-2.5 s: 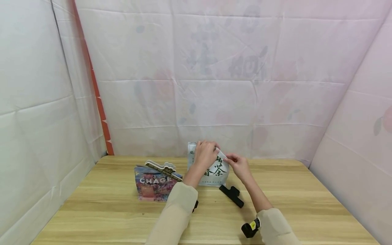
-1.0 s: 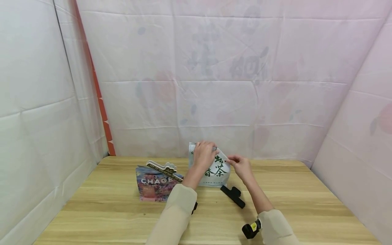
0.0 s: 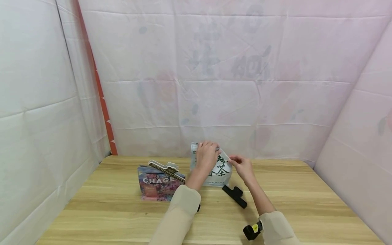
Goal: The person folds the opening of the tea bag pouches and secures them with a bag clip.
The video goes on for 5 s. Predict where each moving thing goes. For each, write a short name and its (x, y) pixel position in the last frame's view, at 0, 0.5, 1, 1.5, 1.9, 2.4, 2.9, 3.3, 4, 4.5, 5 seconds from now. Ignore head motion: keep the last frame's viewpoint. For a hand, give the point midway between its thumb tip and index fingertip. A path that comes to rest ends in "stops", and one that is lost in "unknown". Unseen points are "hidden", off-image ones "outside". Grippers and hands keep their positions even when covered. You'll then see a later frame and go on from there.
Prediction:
black bag clip: (235, 195) (235, 195) (235, 195) (235, 195) (235, 195) (235, 195) (235, 195) (235, 195) (235, 196) (239, 196) (240, 186)
right hand: (235, 161) (229, 155) (229, 155) (230, 156) (232, 157) (232, 158) (234, 159) (237, 161) (244, 195) (245, 193) (248, 185)

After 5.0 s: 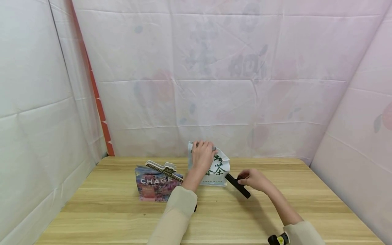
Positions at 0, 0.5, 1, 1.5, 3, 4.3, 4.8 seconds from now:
black bag clip: (238, 184) (239, 177) (236, 162) (234, 147) (226, 151) (223, 153) (221, 153)
left hand: (222, 150) (222, 150) (222, 150) (222, 150) (222, 151) (213, 148) (213, 148)
right hand: (245, 183) (248, 174) (248, 160) (246, 147) (238, 149) (235, 151) (231, 151)

